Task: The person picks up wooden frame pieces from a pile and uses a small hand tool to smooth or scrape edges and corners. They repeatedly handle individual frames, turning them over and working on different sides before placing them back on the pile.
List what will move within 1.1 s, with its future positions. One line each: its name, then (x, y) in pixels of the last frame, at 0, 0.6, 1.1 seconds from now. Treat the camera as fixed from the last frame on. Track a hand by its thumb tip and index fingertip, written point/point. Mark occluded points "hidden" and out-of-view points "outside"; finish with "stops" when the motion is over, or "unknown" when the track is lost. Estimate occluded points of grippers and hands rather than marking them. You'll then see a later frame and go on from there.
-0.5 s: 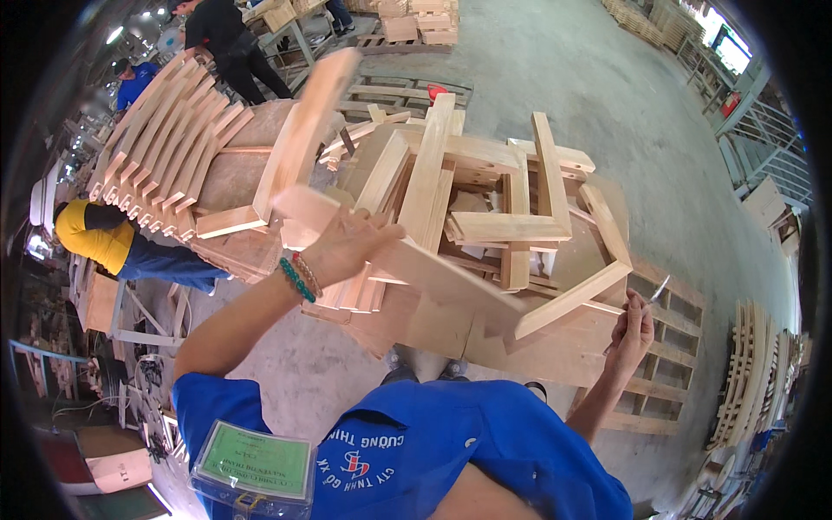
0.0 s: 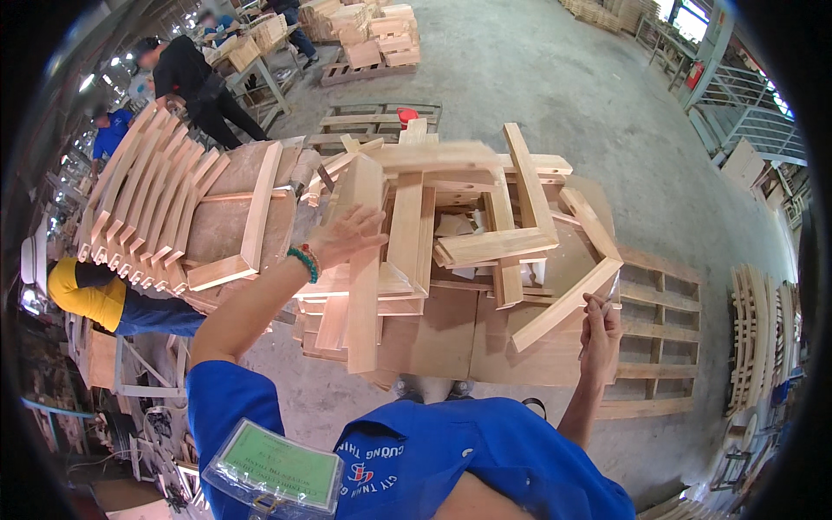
L-shaped wooden frame piece: (367, 221) (372, 210) (385, 216)
small metal scraping tool: (606, 303) (544, 277) (546, 301)
left hand: (362, 239)/(380, 231) (376, 227)/(348, 201) (269, 218)/(255, 215)
right hand: (593, 304)/(587, 299) (530, 287)/(525, 281) (532, 312)/(531, 307)

